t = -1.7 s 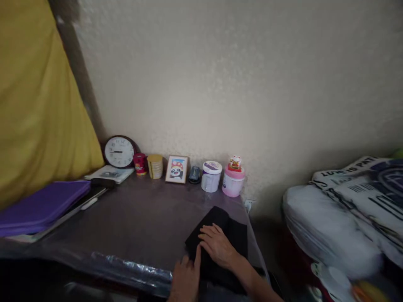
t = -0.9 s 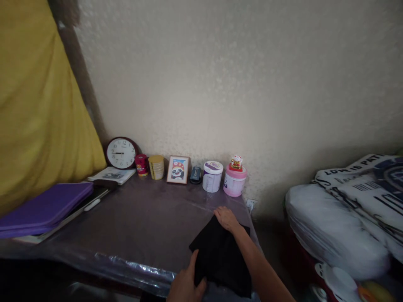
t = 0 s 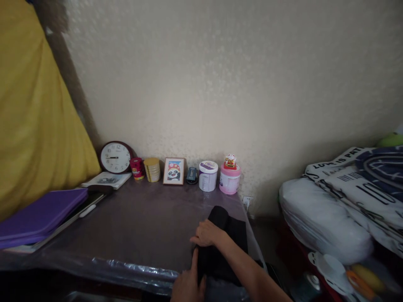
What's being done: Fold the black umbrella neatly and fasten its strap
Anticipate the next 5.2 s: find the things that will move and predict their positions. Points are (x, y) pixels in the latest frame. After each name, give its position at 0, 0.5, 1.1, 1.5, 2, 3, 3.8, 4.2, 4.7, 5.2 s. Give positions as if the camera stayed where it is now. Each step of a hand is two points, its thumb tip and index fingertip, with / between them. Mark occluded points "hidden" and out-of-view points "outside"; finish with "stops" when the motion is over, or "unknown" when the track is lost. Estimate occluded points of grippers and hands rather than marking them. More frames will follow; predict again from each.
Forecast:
black folding umbrella: (220, 243) (221, 243) (218, 239) (216, 237) (214, 236) (217, 237) (216, 236) (213, 233) (211, 238) (212, 240)
left hand: (200, 276)/(195, 249) (201, 278)/(196, 250) (199, 270)/(191, 249) (201, 266)/(192, 248) (202, 266)/(192, 248) (203, 271)/(193, 248) (198, 277)/(203, 256) (199, 279)/(197, 248) (199, 277)/(193, 246) (199, 273)/(191, 246)
right hand: (192, 240)/(199, 239) (191, 248)/(193, 248) (185, 241)/(186, 237) (234, 230)/(240, 221) (228, 238)/(228, 231) (194, 233)/(195, 223) (185, 239)/(183, 227) (199, 243)/(192, 241) (199, 218)/(196, 221) (220, 202)/(218, 200)

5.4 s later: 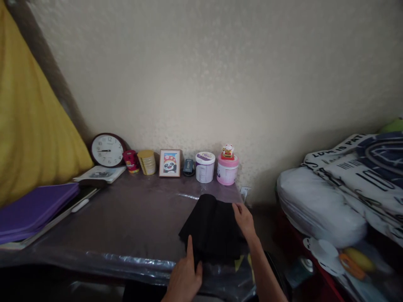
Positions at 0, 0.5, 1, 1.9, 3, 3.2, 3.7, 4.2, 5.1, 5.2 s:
left hand: (197, 260)/(188, 237) (197, 260)/(189, 236) (198, 261)/(189, 237) (198, 263)/(199, 234) (196, 257)/(190, 236) (196, 258)/(189, 237) (198, 258)/(197, 251) (197, 255)/(189, 237) stops
right hand: (234, 205)/(232, 204) (229, 224)/(228, 220) (199, 208)/(202, 201) (191, 215)/(193, 206) (201, 200)/(197, 200) (202, 196)/(200, 192) (184, 241)/(179, 250) (236, 225)/(234, 223) (229, 216)/(229, 216) (229, 215)/(228, 215)

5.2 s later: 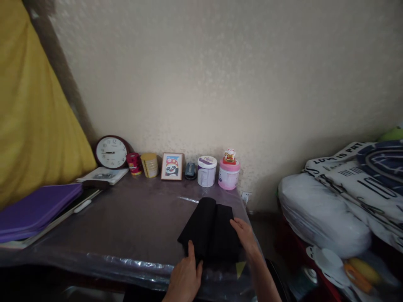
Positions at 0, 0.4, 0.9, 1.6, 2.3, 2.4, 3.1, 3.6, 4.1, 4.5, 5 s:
left hand: (198, 260)/(190, 241) (198, 261)/(190, 241) (197, 263)/(190, 243) (196, 269)/(199, 238) (195, 267)/(191, 237) (195, 267)/(191, 238) (196, 262)/(189, 237) (193, 259)/(187, 236) (195, 258)/(187, 236) (194, 260)/(188, 236) (194, 262)/(188, 238)
right hand: (231, 220)/(230, 220) (217, 207)/(215, 206) (197, 209)/(201, 203) (198, 211)/(198, 205) (208, 201)/(206, 196) (211, 199)/(209, 195) (226, 206)/(222, 204) (230, 218)/(229, 213) (227, 225)/(227, 225) (225, 221)/(222, 218) (200, 212)/(204, 205)

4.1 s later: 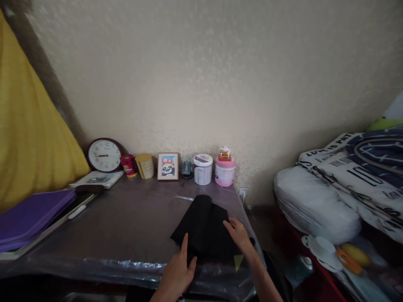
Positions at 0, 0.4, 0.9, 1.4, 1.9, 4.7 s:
right hand: (225, 221)/(225, 220) (222, 217)/(220, 214) (197, 210)/(202, 203) (194, 213)/(199, 204) (196, 226)/(190, 226) (218, 227)/(213, 227)

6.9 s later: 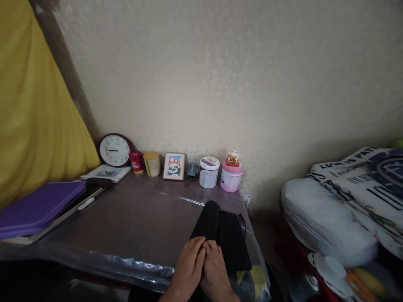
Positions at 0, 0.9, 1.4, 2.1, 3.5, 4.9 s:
left hand: (203, 250)/(206, 240) (201, 272)/(204, 242) (202, 271)/(204, 240) (204, 268)/(203, 239) (206, 275)/(200, 249) (202, 276)/(198, 246)
right hand: (200, 259)/(193, 248) (205, 219)/(200, 221) (219, 202)/(217, 200) (239, 240)/(238, 239) (197, 237)/(199, 224) (206, 218)/(200, 217)

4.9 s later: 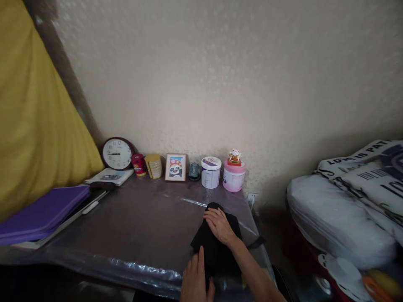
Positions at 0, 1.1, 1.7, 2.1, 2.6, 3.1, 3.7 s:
left hand: (205, 280)/(201, 249) (208, 275)/(199, 249) (204, 271)/(196, 247) (205, 272)/(196, 248) (204, 271)/(194, 251) (207, 277)/(197, 246) (207, 280)/(200, 246)
right hand: (208, 220)/(203, 219) (244, 236)/(241, 231) (235, 234)/(233, 234) (217, 223)/(216, 215) (202, 225)/(204, 216) (200, 226)/(203, 217) (196, 233)/(195, 226)

